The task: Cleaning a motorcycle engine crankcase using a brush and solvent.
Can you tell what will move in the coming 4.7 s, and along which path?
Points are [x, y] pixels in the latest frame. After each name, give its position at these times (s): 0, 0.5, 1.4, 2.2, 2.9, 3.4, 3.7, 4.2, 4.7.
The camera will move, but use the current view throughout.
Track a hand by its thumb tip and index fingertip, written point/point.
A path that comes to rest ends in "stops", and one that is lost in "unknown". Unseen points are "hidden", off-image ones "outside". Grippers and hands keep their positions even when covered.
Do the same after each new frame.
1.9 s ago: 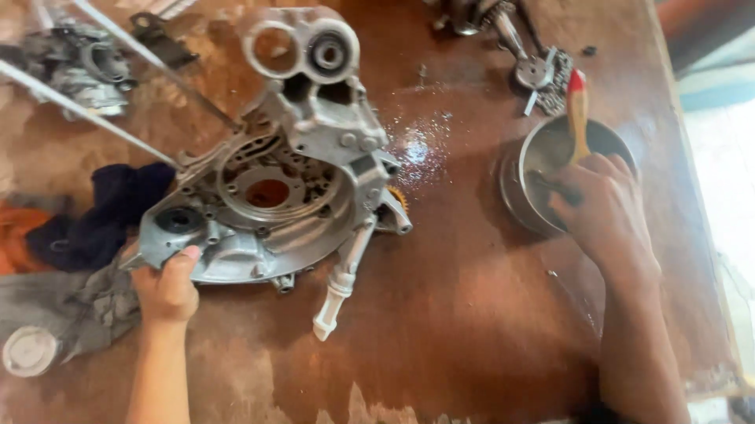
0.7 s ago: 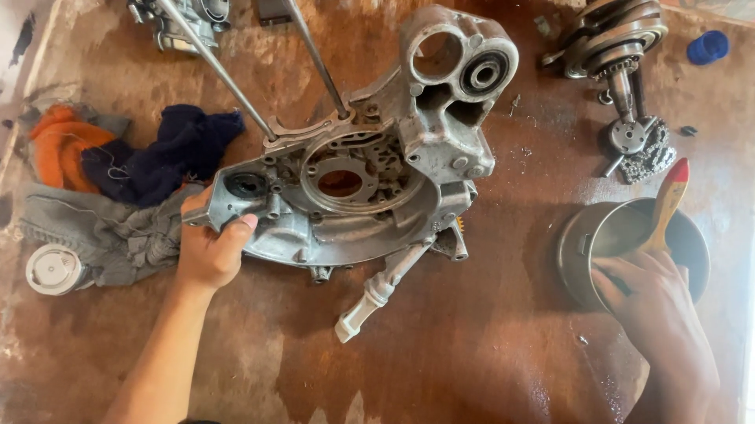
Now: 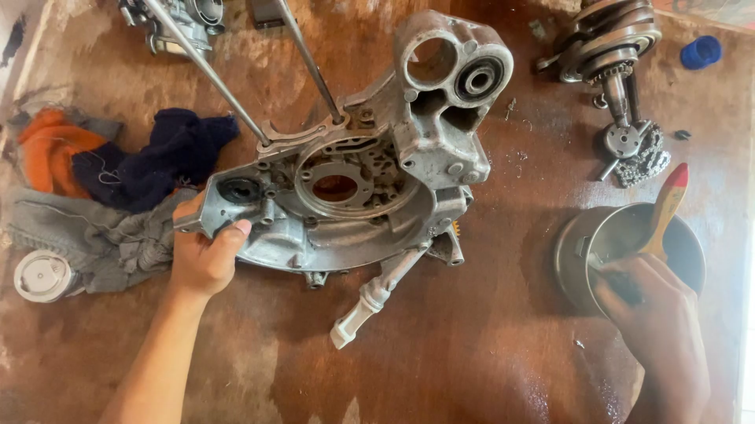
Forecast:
silver engine crankcase: [354, 183] [354, 179] [352, 170] [359, 163] stops
folded reddish-brown sandpaper: [623, 286] [636, 286] [439, 127] [446, 114] [452, 122] [439, 146] [447, 142] [460, 146] [445, 141]
left hand: [243, 224]/[252, 199] [244, 221]/[252, 196] [252, 213]/[262, 191] [253, 208]/[262, 188] [252, 211]/[262, 186] [248, 213]/[260, 186] [252, 212]/[263, 192] stops
right hand: [602, 277]/[610, 265] [618, 291]/[646, 281] [448, 152]/[451, 111] [457, 137]/[447, 115] [460, 136]/[448, 116] [444, 173]/[430, 161] [451, 170]/[435, 155] [446, 178]/[436, 168] [444, 175]/[435, 148]

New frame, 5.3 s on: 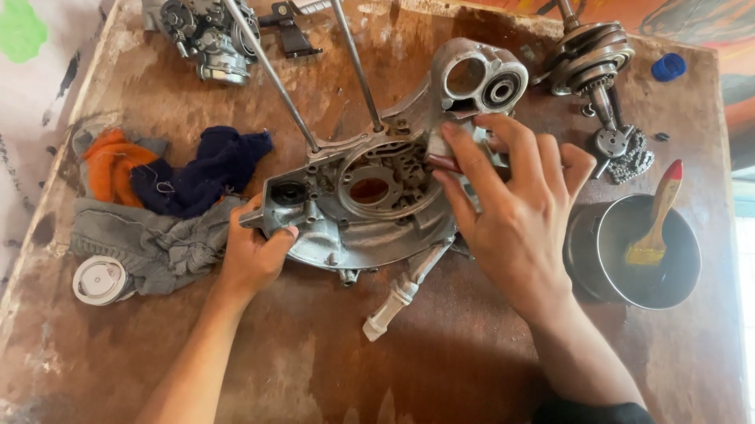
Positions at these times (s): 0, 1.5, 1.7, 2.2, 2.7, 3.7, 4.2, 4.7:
silver engine crankcase: [387, 184] [377, 180] [371, 177] [371, 171] [369, 163] [372, 169] [373, 175] [372, 177]
folded reddish-brown sandpaper: [454, 151] [469, 140] [448, 159] [430, 173] [448, 159] [466, 137] [437, 151] [440, 164]
left hand: [288, 229]/[298, 212] [277, 226]/[288, 203] [274, 222]/[285, 200] [270, 213]/[275, 200] [270, 210]/[267, 213] [268, 212]/[268, 200] [281, 228]/[291, 207] [279, 231]/[291, 202]
right hand: [435, 179]/[453, 126] [459, 118]/[450, 15] [445, 120]/[504, 74] [439, 159]/[468, 145] [459, 139]/[461, 116] [478, 131]/[481, 105] [452, 148]/[465, 127] [447, 173]/[462, 129]

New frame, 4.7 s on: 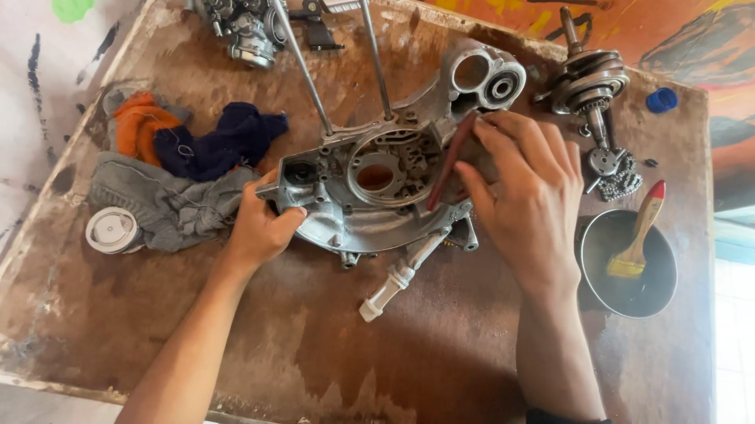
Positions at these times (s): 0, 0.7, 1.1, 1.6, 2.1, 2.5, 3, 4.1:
silver engine crankcase: [390, 171] [391, 170] [391, 171] [391, 175] [387, 171] [390, 173] [390, 175] [384, 189]
folded reddish-brown sandpaper: [458, 159] [472, 156] [466, 146] [491, 148] [482, 134] [478, 137] [455, 137] [476, 151]
left hand: [299, 211]/[313, 185] [297, 207]/[311, 185] [299, 209]/[311, 186] [298, 211]/[311, 189] [297, 212]/[311, 190] [296, 210]/[309, 189] [298, 214]/[309, 191] [417, 158]/[341, 64]
right hand: [463, 168]/[481, 129] [457, 166]/[490, 122] [469, 175]/[480, 124] [492, 174]/[486, 126] [492, 150]/[484, 120] [489, 157]/[479, 118] [474, 162]/[461, 124] [470, 157]/[471, 140]

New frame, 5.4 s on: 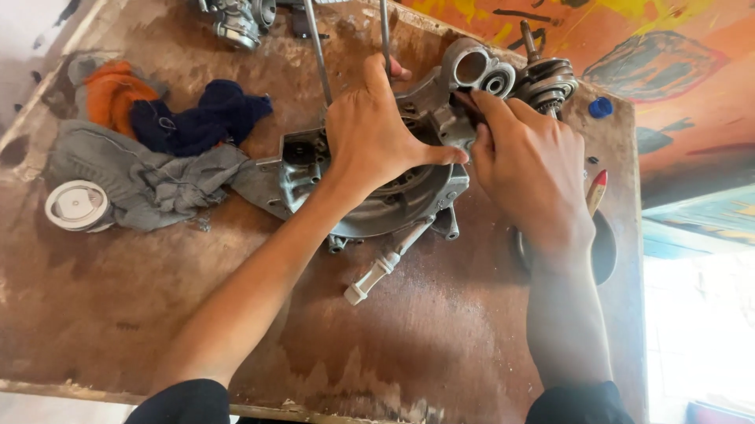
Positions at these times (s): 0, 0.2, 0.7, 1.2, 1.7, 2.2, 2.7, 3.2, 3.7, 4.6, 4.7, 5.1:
silver engine crankcase: [387, 159] [385, 159] [383, 157] [389, 158] [400, 161] stops
folded reddish-brown sandpaper: [468, 108] [465, 116] [467, 121] [464, 111] [493, 120] [509, 140] [485, 121] [488, 116] [544, 150] [511, 172] [527, 189] [492, 142]
left hand: [465, 157]/[393, 69] [466, 157]/[392, 72] [464, 156]/[393, 71] [466, 159]/[396, 73] [471, 162]/[404, 73] [471, 162]/[405, 70] [473, 160]/[401, 72] [473, 161]/[401, 76] [469, 162]/[411, 71] [467, 177]/[421, 84] stops
right hand: [485, 128]/[473, 94] [466, 150]/[459, 99] [481, 141]/[461, 108] [482, 141]/[466, 106] [512, 144]/[501, 121] [510, 152]/[509, 132] [503, 131]/[491, 118] [512, 132]/[488, 114] [551, 160]/[536, 143] [519, 184]/[509, 162] [530, 194]/[517, 170] [502, 150]/[504, 149]

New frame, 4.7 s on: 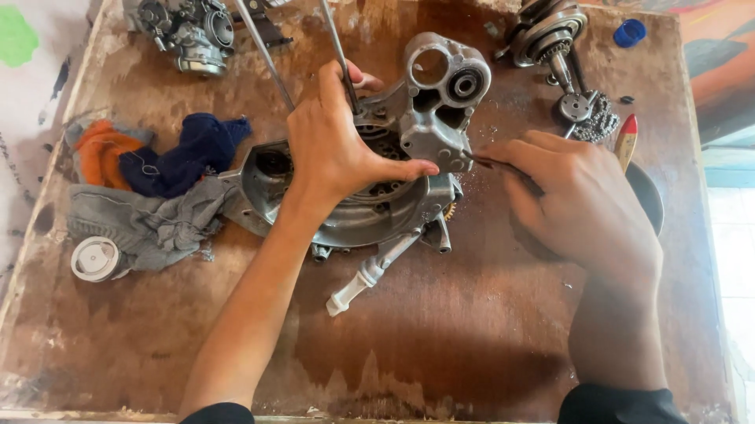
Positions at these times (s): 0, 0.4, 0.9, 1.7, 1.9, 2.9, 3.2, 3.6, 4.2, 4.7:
folded reddish-brown sandpaper: [501, 167] [449, 123] [487, 145] [488, 165] [475, 159] [515, 156] [502, 137] [499, 142] [497, 146] [495, 153]
right hand: [505, 172]/[485, 148] [461, 129]/[465, 127] [486, 143]/[466, 124] [490, 167]/[478, 144] [487, 175]/[475, 144] [519, 166]/[505, 142] [495, 136]/[487, 122] [482, 143]/[492, 110] [482, 149]/[494, 140] [484, 155]/[487, 139]

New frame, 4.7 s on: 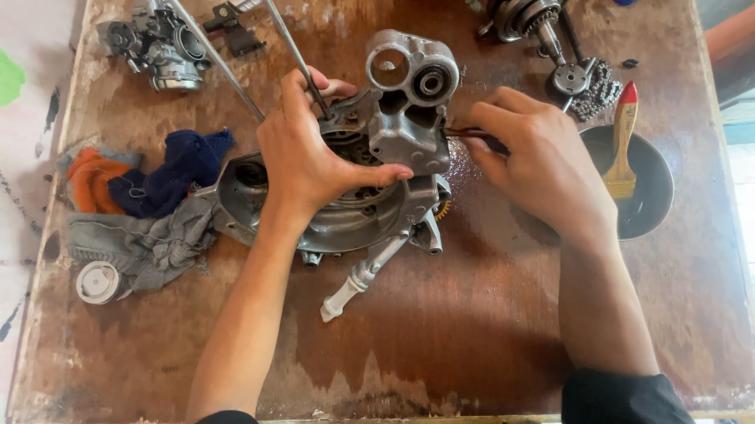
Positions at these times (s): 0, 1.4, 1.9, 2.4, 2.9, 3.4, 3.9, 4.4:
folded reddish-brown sandpaper: [478, 137] [486, 146] [553, 153] [578, 179] [572, 178] [523, 209] [442, 174] [431, 180]
right hand: [466, 141]/[466, 122] [468, 154]/[464, 135] [551, 170]/[552, 142] [579, 198]/[573, 181] [573, 194]/[568, 183] [527, 225]/[516, 196] [459, 185]/[439, 172] [472, 195]/[433, 173]

